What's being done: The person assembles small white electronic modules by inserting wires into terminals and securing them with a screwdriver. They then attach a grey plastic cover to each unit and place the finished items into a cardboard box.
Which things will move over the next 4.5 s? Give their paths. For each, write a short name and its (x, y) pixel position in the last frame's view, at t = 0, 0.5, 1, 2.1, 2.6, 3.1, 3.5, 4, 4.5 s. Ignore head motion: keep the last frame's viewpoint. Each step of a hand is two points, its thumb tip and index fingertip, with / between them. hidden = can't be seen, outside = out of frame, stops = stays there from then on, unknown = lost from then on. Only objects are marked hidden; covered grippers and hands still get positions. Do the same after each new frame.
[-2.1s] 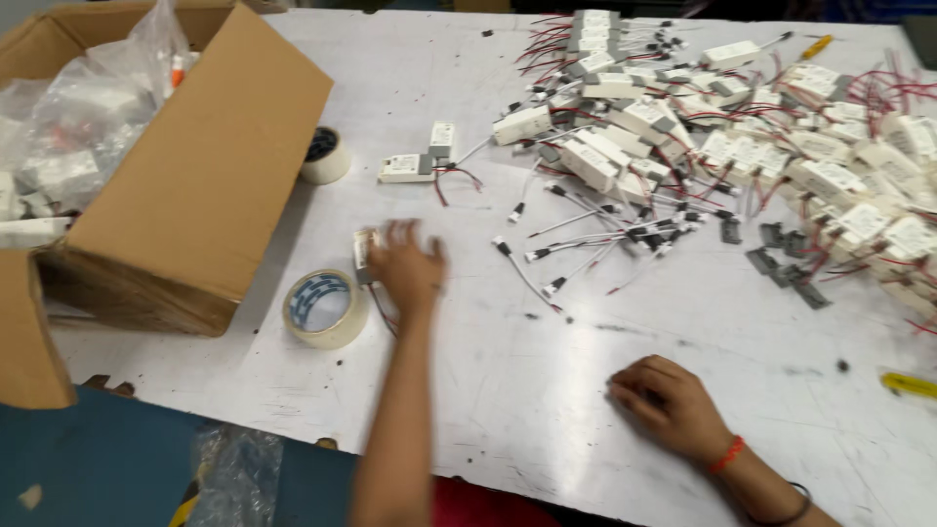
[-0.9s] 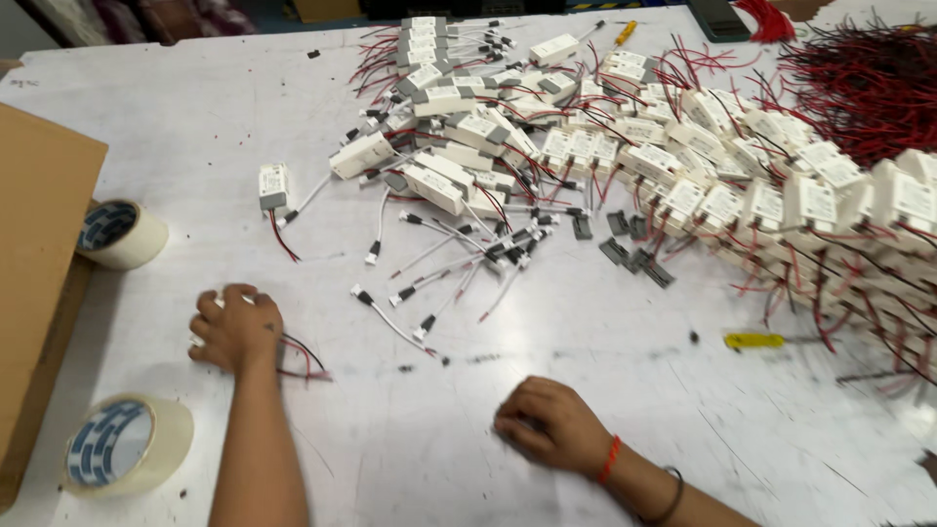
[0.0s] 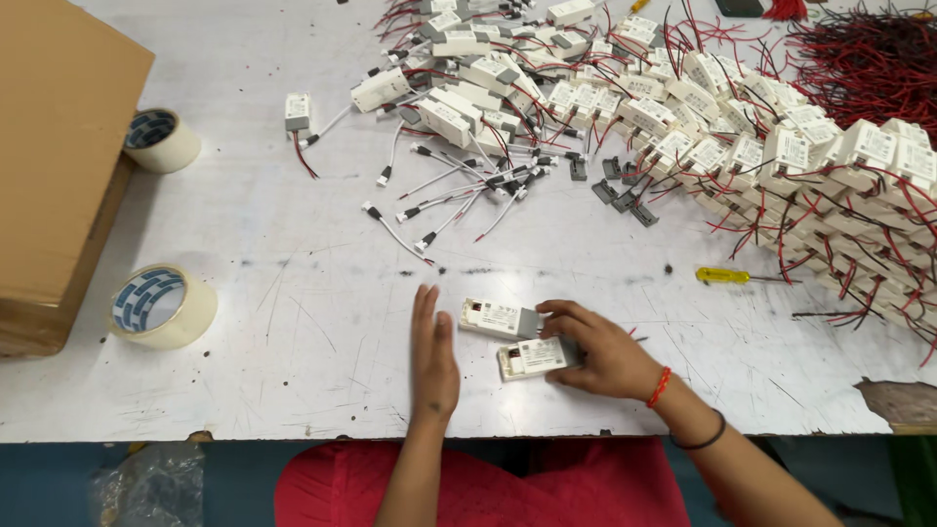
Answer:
white module with grey cap: (536, 357) (559, 352) (549, 348) (521, 346) (551, 348) (549, 363) (559, 376) stops
white module with grey cap: (499, 319) (555, 322) (550, 322) (521, 318) (550, 317) (543, 329) (554, 343) stops
white module with grey cap: (297, 113) (297, 113) (297, 113) (515, 296) (508, 260) (541, 297) (546, 311) stops
white connector cable: (397, 239) (397, 239) (397, 239) (397, 239) (397, 239) (397, 239) (397, 239) (397, 239) (377, 236)
white connector cable: (438, 201) (438, 201) (438, 201) (438, 201) (438, 201) (438, 201) (438, 201) (438, 201) (418, 233)
white connector cable: (448, 221) (448, 221) (448, 221) (448, 221) (448, 221) (448, 221) (448, 221) (448, 221) (419, 241)
left hand: (448, 314)/(441, 288) (525, 307)/(483, 268) (313, 143)/(302, 153) (601, 301)/(596, 272) (497, 272)/(491, 253) (541, 346)/(522, 268) (541, 406)/(534, 302) (474, 257)/(456, 227) (398, 256)/(395, 249)
right hand: (548, 380)/(544, 339) (555, 375)/(560, 322) (550, 373)/(563, 321) (553, 360)/(557, 313) (549, 371)/(561, 318) (546, 388)/(565, 300) (562, 401)/(577, 314) (562, 405)/(579, 325) (563, 404)/(579, 323)

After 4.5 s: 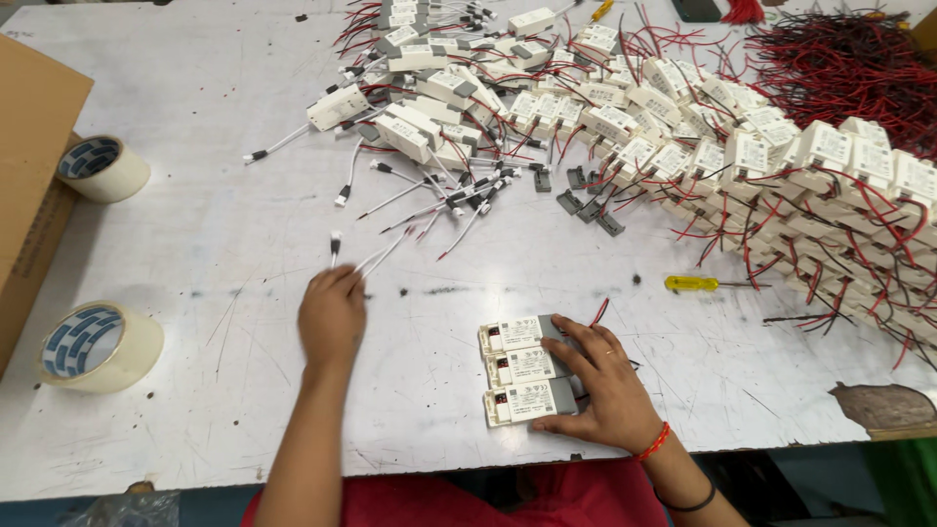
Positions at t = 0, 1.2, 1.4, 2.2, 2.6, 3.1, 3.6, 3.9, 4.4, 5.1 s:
yellow screwdriver: (701, 284) (701, 284) (701, 284) (701, 284) (683, 313) (706, 378) (591, 437) (601, 416) (567, 418) (567, 417)
white connector cable: (334, 259) (320, 353) stops
white connector cable: (381, 253) (389, 325) stops
white connector cable: (381, 262) (502, 436) (513, 475) (439, 391) (429, 413) (434, 414) (472, 433) (443, 420) (422, 412) (420, 408)
left hand: (360, 278)/(358, 271) (513, 434)/(515, 421) (541, 460)/(543, 450) (455, 387)/(462, 376) (479, 398)/(477, 394) (492, 402)/(488, 399) (516, 440)/(513, 426) (497, 413)/(494, 409) (486, 407)/(483, 405) (489, 410)/(488, 402)
right hand: (534, 428)/(547, 341) (580, 430)/(569, 409) (570, 456)/(559, 446) (598, 381)/(598, 360) (695, 327)/(680, 305) (692, 395)/(689, 370) (541, 440)/(535, 428) (554, 415)/(553, 389) (541, 431)/(542, 386) (544, 429)/(541, 385)

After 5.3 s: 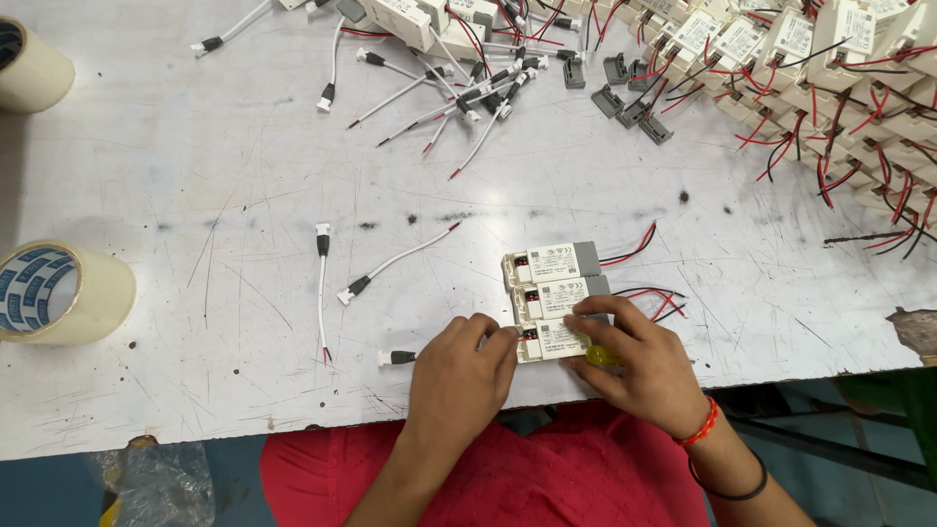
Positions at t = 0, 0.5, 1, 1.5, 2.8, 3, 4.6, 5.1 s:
white module with grey cap: (556, 340) (560, 365) (562, 369) (559, 365) (564, 339) (570, 337) hidden (579, 334)
yellow screwdriver: (600, 354) (604, 390) (604, 394) (602, 391) (609, 364) (669, 323) hidden (714, 292)
white connector cable: (439, 350) (442, 381) (442, 381) (435, 374) (442, 349) (444, 352) (472, 277) (456, 335)
left hand: (513, 348)/(513, 334) (516, 377)/(513, 368) (514, 378)/(510, 373) (511, 372)/(506, 370) (517, 345)/(514, 338) (520, 345)/(518, 336) (529, 285)/(530, 277) (523, 337)/(530, 329)
right hand: (572, 363)/(570, 319) (581, 389)/(573, 351) (580, 394)/(573, 355) (577, 391)/(573, 352) (589, 370)/(578, 333) (648, 346)/(638, 309) unknown

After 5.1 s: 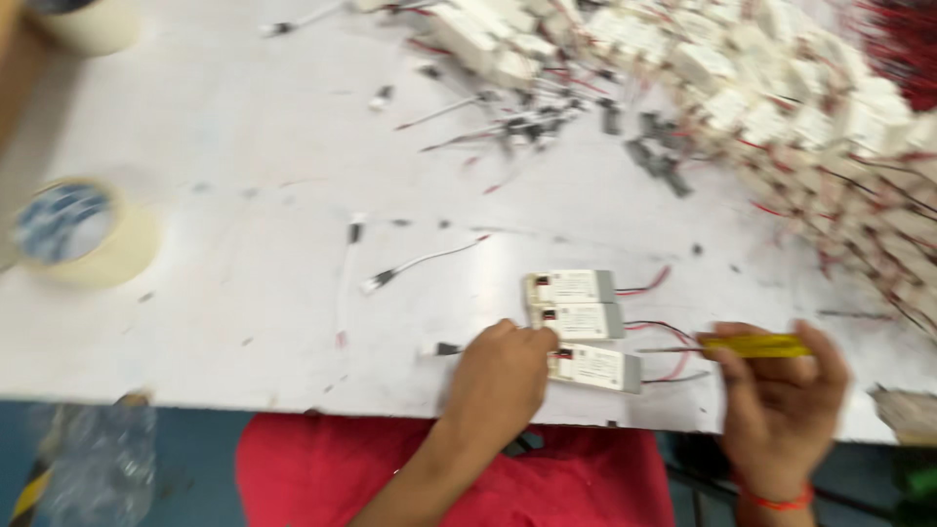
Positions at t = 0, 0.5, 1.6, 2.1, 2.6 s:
yellow screwdriver: (739, 347) (654, 358) (631, 365) stops
left hand: (536, 361)/(544, 355) (546, 365)/(552, 348) (547, 373)/(549, 362) stops
right hand: (727, 357)/(801, 330) (642, 370)/(688, 334) (618, 378)/(651, 343) (615, 378)/(647, 344) (611, 380)/(641, 349)

